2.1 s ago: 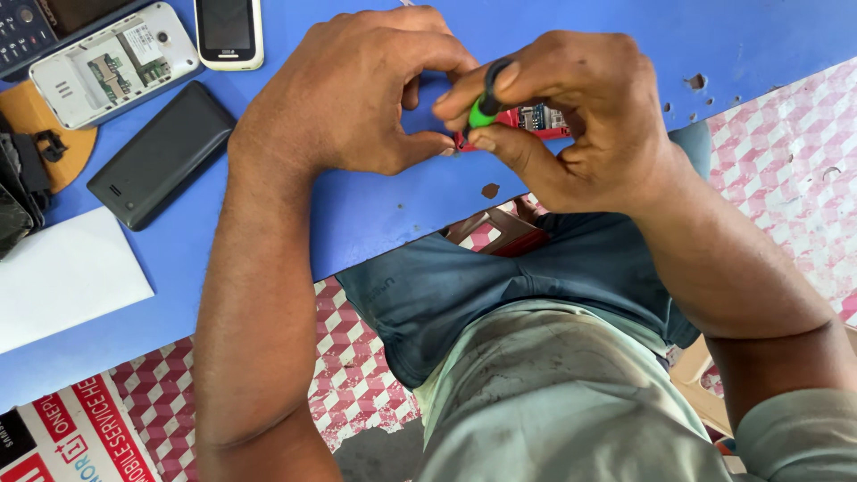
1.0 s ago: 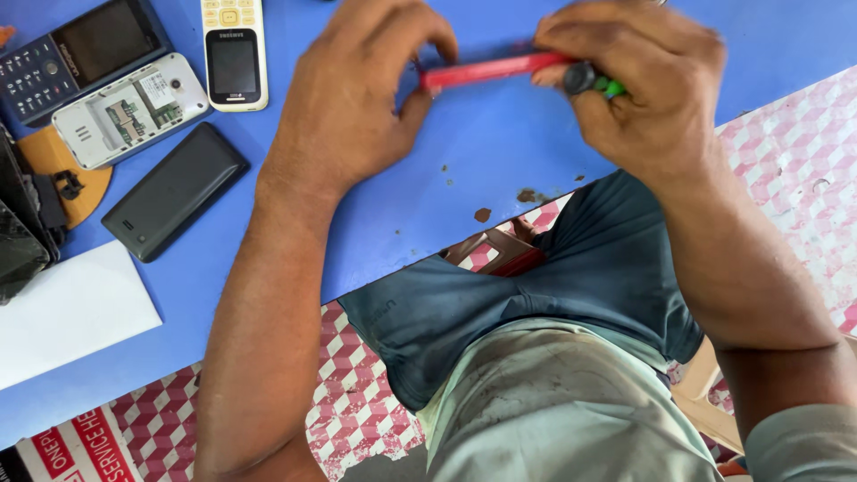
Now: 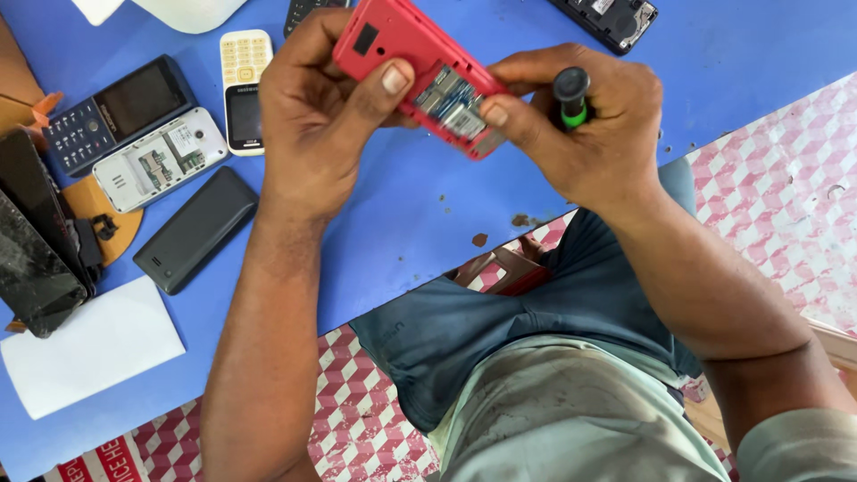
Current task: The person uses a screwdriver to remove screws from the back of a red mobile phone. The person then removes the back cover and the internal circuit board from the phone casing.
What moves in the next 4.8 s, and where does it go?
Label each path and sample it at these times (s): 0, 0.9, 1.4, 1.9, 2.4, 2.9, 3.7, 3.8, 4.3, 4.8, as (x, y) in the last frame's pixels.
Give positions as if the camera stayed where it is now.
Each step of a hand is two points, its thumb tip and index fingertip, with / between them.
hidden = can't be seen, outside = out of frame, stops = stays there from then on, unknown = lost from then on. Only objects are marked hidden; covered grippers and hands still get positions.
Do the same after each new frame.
red mobile phone: (422, 74) (380, 128) (375, 140) (370, 139) (368, 130) (361, 132) stops
green and black screwdriver: (573, 110) (552, 144) (468, 182) (455, 192) (431, 139) (450, 158) (434, 160) (425, 174) (441, 160) (494, 128)
left hand: (397, 78)/(388, 48) (295, 46)/(377, 55) (241, 87)/(370, 86) (244, 83)/(365, 85) (251, 67)/(358, 77) (227, 60)/(347, 64) (229, 64)/(348, 69) (229, 60)/(349, 69) (232, 61)/(350, 63) (230, 56)/(357, 71)
right hand: (492, 108)/(502, 83) (565, 126)/(632, 59) (472, 190)/(492, 134) (460, 205)/(476, 142) (426, 173)/(498, 78) (450, 158)/(531, 111) (442, 167)/(508, 111) (432, 181)/(513, 135) (461, 156)/(567, 97) (488, 129)/(627, 80)

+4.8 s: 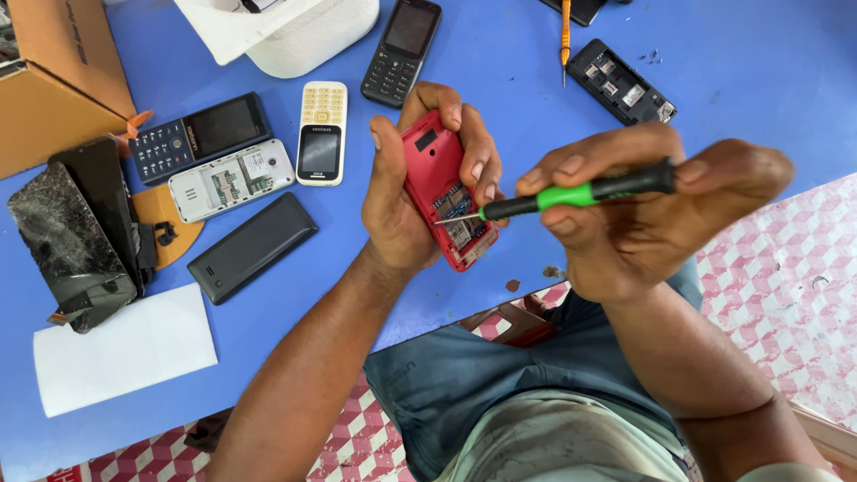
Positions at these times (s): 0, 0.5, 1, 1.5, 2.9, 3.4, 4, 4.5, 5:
red mobile phone: (445, 190) (434, 166) (435, 136) (521, 52) (514, 189) (525, 188) (527, 184) (544, 191) (571, 228)
green and black screwdriver: (565, 197) (611, 111) (685, 88) (695, 74) (739, 170) (727, 182) (601, 89) (630, 105) (657, 136)
left hand: (362, 121)/(449, 141) (457, 124)/(449, 98) (485, 128)/(464, 99) (505, 61)/(522, 26) (419, 98)/(574, 109) (438, 94)/(578, 102) (529, 101)/(553, 133) (533, 101)/(580, 125) (564, 135)/(601, 164)
right hand: (557, 197)/(680, 173) (599, 110)/(695, 98) (670, 87)/(782, 79) (670, 75)/(771, 68) (716, 161)/outside (671, 186)/(770, 163) (593, 110)/(646, 78) (597, 132)/(692, 74) (652, 144)/(720, 114)

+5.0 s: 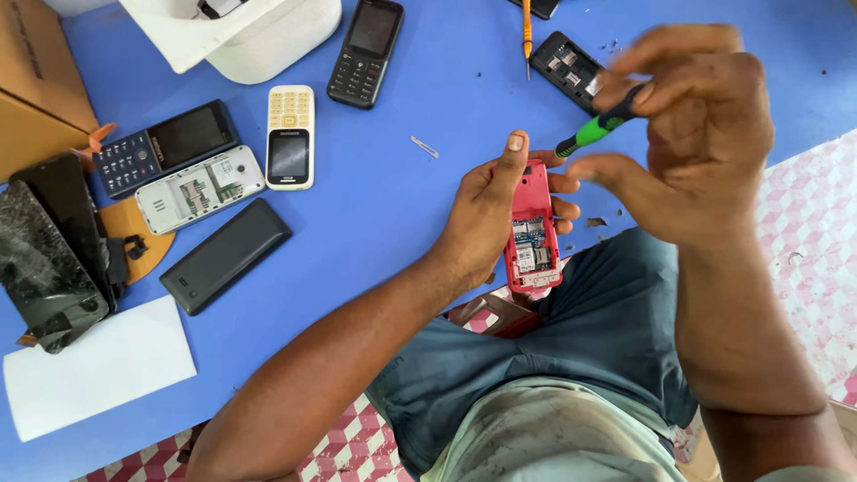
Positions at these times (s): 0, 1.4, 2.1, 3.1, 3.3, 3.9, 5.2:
red mobile phone: (532, 226) (511, 212) (501, 204) (441, 170) (442, 173) (448, 173) (487, 222)
green and black screwdriver: (592, 131) (652, 167) (691, 186) (640, 179) (632, 204) (543, 211) (595, 215)
left hand: (514, 136)/(558, 162) (429, 154)/(551, 135) (406, 142)/(537, 134) (327, 108)/(450, 95) (326, 108)/(448, 98) (367, 109)/(434, 119) (508, 265)/(513, 200)
right hand: (590, 139)/(645, 106) (643, 176)/(768, 172) (689, 169)/(825, 180) (635, 180)/(759, 153) (624, 194)/(764, 183) (507, 225)/(503, 205) (587, 232)/(636, 191)

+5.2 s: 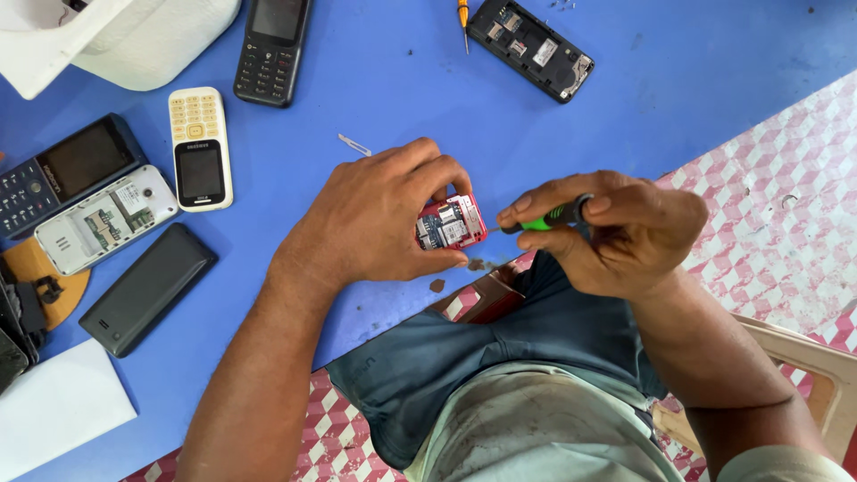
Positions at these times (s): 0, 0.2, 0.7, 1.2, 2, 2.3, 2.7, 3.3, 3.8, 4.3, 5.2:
red mobile phone: (426, 230) (423, 228) (421, 228) (419, 231) (421, 239) (417, 248) (413, 251) (430, 260) stops
green and black screwdriver: (538, 222) (529, 230) (522, 237) (513, 242) (483, 247) (478, 277) (470, 270) (491, 237) (487, 250) (501, 249) (509, 236)
left hand: (459, 267)/(457, 197) (460, 268)/(455, 197) (461, 271)/(452, 197) (459, 273)/(452, 197) (454, 275)/(450, 197) (451, 277)/(449, 196) (450, 273)/(442, 204) (464, 381)/(438, 288) outside outside (533, 419)/(548, 361)
right hand: (533, 237)/(579, 198) (524, 244)/(562, 206) (513, 251)/(546, 211) (499, 256)/(530, 225) (485, 262)/(516, 248) (479, 272)/(501, 253) (485, 263)/(501, 257) (474, 260)/(505, 231) (496, 259)/(513, 240) (487, 271)/(522, 244) (505, 266)/(540, 234)

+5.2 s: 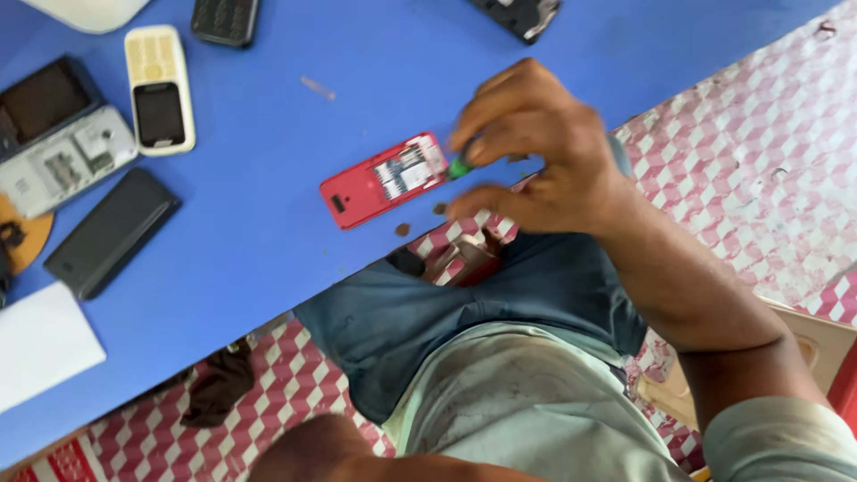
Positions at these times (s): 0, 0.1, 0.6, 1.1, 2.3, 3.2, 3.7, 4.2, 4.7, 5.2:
red mobile phone: (384, 181) (384, 181) (387, 187) (382, 196) (395, 203) (402, 211) (399, 213) stops
green and black screwdriver: (459, 166) (475, 154) (446, 184) (451, 187) (480, 102) (462, 145) (442, 149) (431, 142) (420, 163) (429, 148)
left hand: (493, 351)/(502, 290) (493, 348)/(502, 289) (411, 209)/(403, 132) (410, 234)/(402, 162) (390, 144)/(388, 126) (433, 233)/(398, 183) (415, 257)/(386, 189) (413, 254)/(382, 195) stops
right hand: (460, 200)/(485, 159) (458, 186)/(488, 145) (461, 200)/(468, 177) (454, 197)/(465, 175) (466, 115)/(536, 48) (454, 170)/(483, 117) (434, 171)/(463, 129) (417, 169)/(440, 127) (422, 169)/(428, 132) (427, 168)/(444, 123)

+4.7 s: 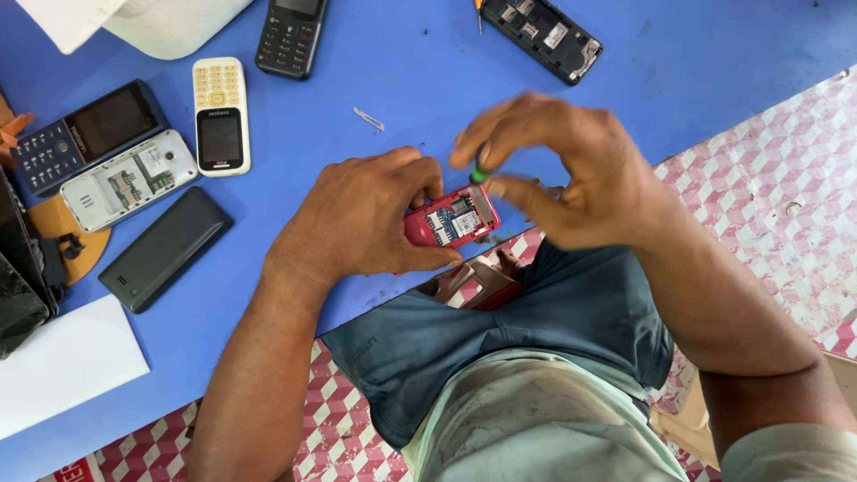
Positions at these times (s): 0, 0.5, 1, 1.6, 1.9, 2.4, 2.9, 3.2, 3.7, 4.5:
green and black screwdriver: (479, 173) (489, 159) (475, 178) (479, 173) (475, 171) (479, 174) (497, 140) (516, 143) (551, 86) (548, 180)
left hand: (450, 262)/(425, 200) (450, 264)/(425, 200) (415, 279)/(402, 206) (413, 276)/(391, 211) (445, 267)/(437, 187) (444, 268)/(442, 192) (446, 270)/(444, 196) (460, 252)/(451, 182) (420, 144)/(411, 142) (417, 271)/(405, 206)
right hand: (477, 179)/(494, 143) (483, 177)/(510, 136) (489, 186)/(499, 162) (473, 185)/(486, 148) (466, 178)/(485, 145) (471, 194)/(491, 154) (483, 157)/(523, 100) (500, 164)/(571, 103) (523, 102)/(624, 41) (525, 190)/(610, 142)

